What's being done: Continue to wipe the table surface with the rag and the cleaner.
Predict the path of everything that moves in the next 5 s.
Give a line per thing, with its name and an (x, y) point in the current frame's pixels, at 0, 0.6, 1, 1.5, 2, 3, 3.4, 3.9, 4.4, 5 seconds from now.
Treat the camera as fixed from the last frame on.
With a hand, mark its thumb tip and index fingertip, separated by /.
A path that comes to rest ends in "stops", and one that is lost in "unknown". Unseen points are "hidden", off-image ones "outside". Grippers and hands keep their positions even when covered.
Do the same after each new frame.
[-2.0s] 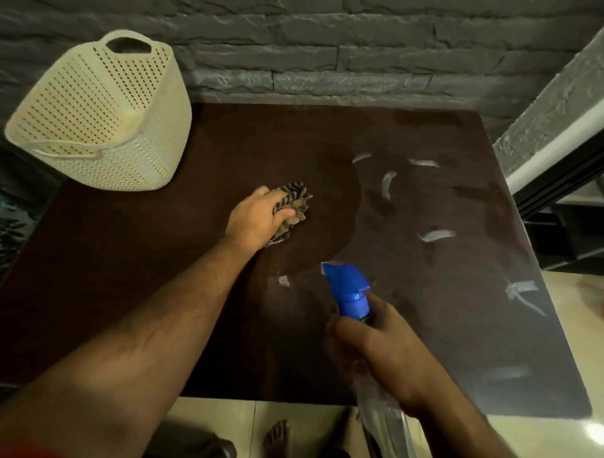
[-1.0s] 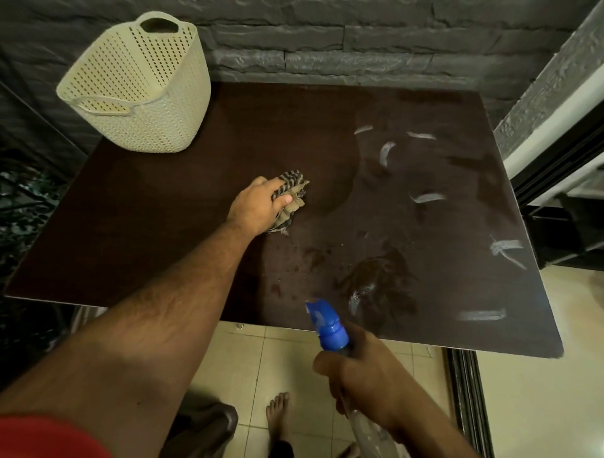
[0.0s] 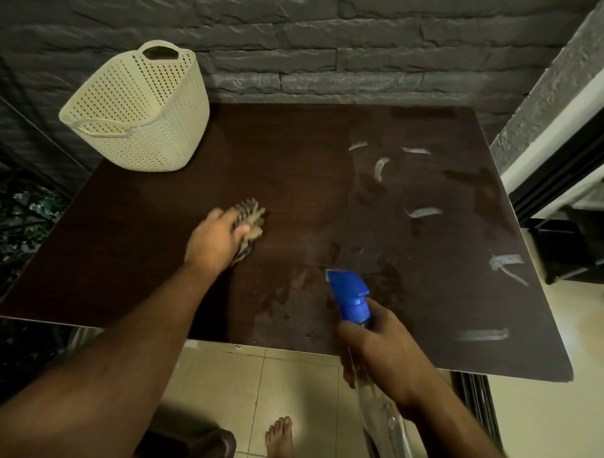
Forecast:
striped cleaning rag: (247, 225) (327, 232) (322, 210) (304, 254) (291, 317) (310, 327) (325, 312) (339, 268) (308, 181) (326, 114)
clear spray bottle with blue nozzle: (368, 382) (389, 384) (382, 390) (383, 415) outside outside outside (445, 417) (433, 272) (401, 132)
left hand: (245, 223)/(237, 212) (322, 244)/(321, 232) (320, 217)/(316, 204) (295, 257)/(295, 241) (276, 322)/(277, 301) (304, 330)/(300, 305) (319, 314)/(315, 290) (336, 266)/(329, 246) (304, 175)/(296, 167) (324, 109)/(317, 105)
right hand: (329, 331)/(335, 322) (351, 320)/(352, 311) (346, 330)/(349, 322) (343, 344)/(344, 332) (340, 382)/(345, 371) (376, 385)/(378, 370) (384, 389)/(386, 375) (405, 358)/(404, 347) (404, 249)/(395, 226) (377, 107)/(382, 115)

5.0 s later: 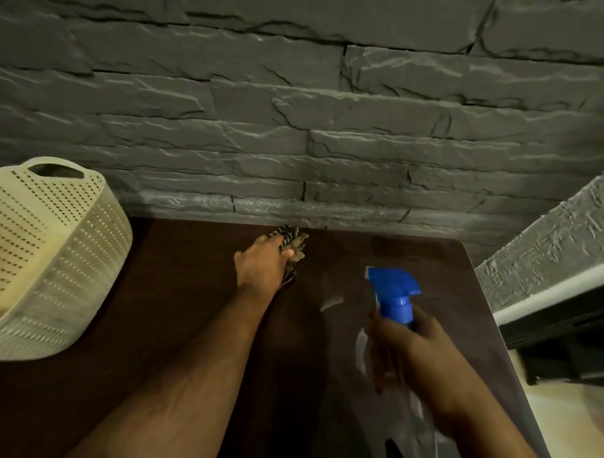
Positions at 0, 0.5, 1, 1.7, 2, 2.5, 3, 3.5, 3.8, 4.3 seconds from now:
striped cleaning rag: (291, 248) (294, 243) (294, 242) (353, 252) (360, 244) (384, 275) (345, 245) (382, 280) (374, 258) (378, 323)
clear spray bottle with blue nozzle: (402, 382) (422, 341) (422, 406) (449, 406) (450, 394) (453, 408) (468, 416) (446, 439) (467, 455) outside
left hand: (288, 245)/(280, 234) (291, 238)/(282, 229) (292, 238)/(281, 226) (353, 247)/(344, 241) (362, 240)/(353, 234) (381, 271)/(375, 258) (349, 241)/(342, 230) (381, 277)/(376, 263) (378, 261)/(371, 250) (376, 316)/(375, 298)
right hand: (364, 330)/(369, 325) (392, 279)/(393, 277) (383, 346)/(387, 342) (419, 351)/(415, 343) (412, 342)/(415, 336) (416, 357)/(418, 348) (433, 362)/(429, 350) (412, 374)/(411, 367) (431, 391)/(427, 379) (430, 407)/(430, 396)

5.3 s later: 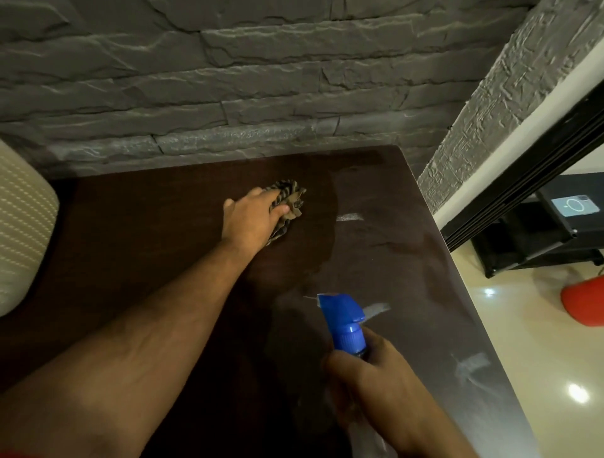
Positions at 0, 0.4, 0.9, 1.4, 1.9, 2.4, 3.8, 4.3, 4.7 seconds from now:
striped cleaning rag: (287, 204) (289, 229) (273, 245) (319, 278) (302, 375) (275, 329) (301, 370) (345, 431) (318, 443)
clear spray bottle with blue nozzle: (361, 420) outside outside outside outside outside outside outside outside
left hand: (286, 201)/(278, 190) (289, 227)/(279, 212) (273, 244)/(262, 231) (318, 278)/(309, 259) (297, 384)/(289, 349) (274, 338)/(263, 314) (301, 376)/(283, 344) (348, 451)/(334, 409) outside/(311, 420)
right hand: (323, 365)/(325, 351) outside/(332, 440) (366, 428)/(372, 419) outside/(400, 445) outside outside outside outside outside

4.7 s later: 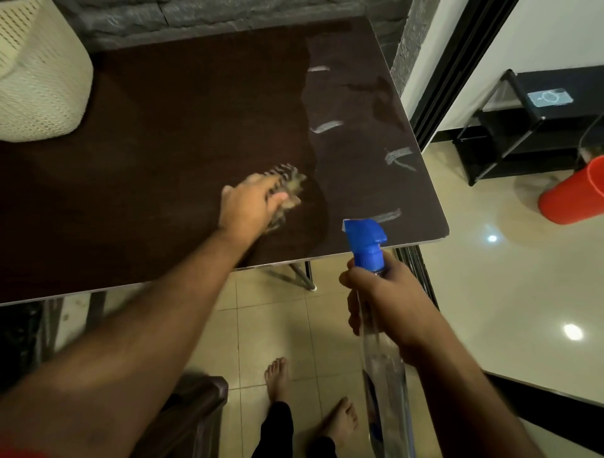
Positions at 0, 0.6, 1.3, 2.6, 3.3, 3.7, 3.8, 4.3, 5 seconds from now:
striped cleaning rag: (284, 191) (327, 237) (282, 107) (334, 26) (376, 22) (348, 28) (324, 29) (322, 33) (323, 35)
clear spray bottle with blue nozzle: (377, 345) (396, 314) (370, 152) (360, 39) (408, 41) (398, 39) (399, 41) (382, 55) (393, 69)
left hand: (287, 197)/(281, 181) (324, 243)/(324, 223) (282, 103)/(271, 99) (333, 20)/(323, 26) (376, 16)/(366, 18) (349, 23)/(341, 20) (327, 21)/(318, 20) (324, 27)/(314, 21) (326, 27)/(315, 24)
right hand: (338, 276)/(344, 266) (362, 249)/(367, 242) (331, 94)/(338, 95) (340, 7)/(345, 2) (388, 6)/(397, 0) (378, 3)/outside (376, 14)/(385, 8) (355, 27)/(360, 23) (367, 33)/(372, 41)

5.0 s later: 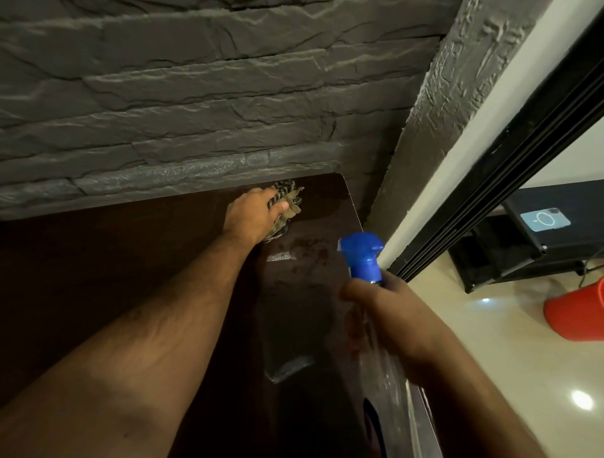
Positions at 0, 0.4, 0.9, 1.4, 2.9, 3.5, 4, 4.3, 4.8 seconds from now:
striped cleaning rag: (285, 203) (291, 205) (325, 210) (372, 241) (254, 237) (300, 333) (301, 378) (324, 356) (328, 423)
clear spray bottle with blue nozzle: (377, 359) (408, 350) (422, 361) (446, 360) outside outside outside outside outside
left hand: (288, 199)/(275, 187) (297, 204)/(283, 195) (322, 211)/(310, 204) (368, 237)/(361, 224) (252, 237)/(239, 223) (299, 332)/(290, 304) (297, 375)/(289, 344) (321, 363)/(310, 338) (323, 426)/(311, 385)
right hand: (335, 290)/(344, 284) (368, 292)/(363, 275) (373, 283)/(383, 275) (403, 289)/(403, 280) (333, 424)/(340, 408) outside outside outside outside

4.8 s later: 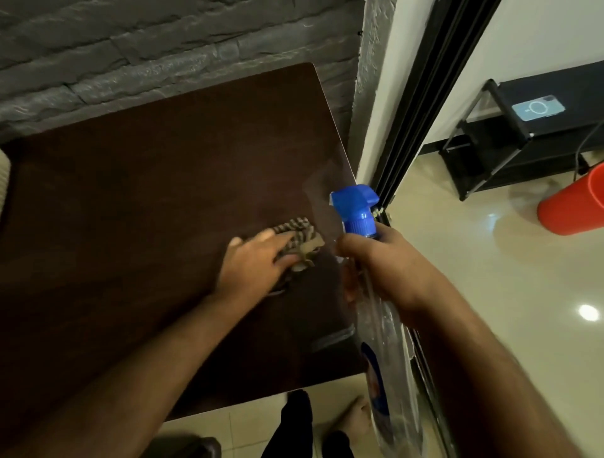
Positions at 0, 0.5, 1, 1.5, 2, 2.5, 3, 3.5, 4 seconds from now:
striped cleaning rag: (297, 247) (307, 225) (292, 203) (338, 130) (364, 178) (378, 235) (352, 287) (360, 279) (300, 225)
clear spray bottle with blue nozzle: (378, 321) (386, 306) (400, 276) (385, 258) (414, 305) (420, 398) outside outside outside
left hand: (292, 246)/(285, 226) (304, 225)/(298, 209) (288, 195)/(282, 183) (341, 123)/(334, 114) (360, 184)/(355, 171) (370, 238)/(368, 218) (342, 283)/(345, 260) (358, 281)/(363, 256) (303, 226)/(288, 207)
right hand: (335, 246)/(341, 241) (349, 246)/(355, 241) (368, 225)/(369, 221) (362, 209)/(360, 212) (383, 253)/(383, 251) (386, 339)/(382, 324) (351, 402)/(356, 380) (346, 417)/(357, 399) (398, 448)/(407, 437)

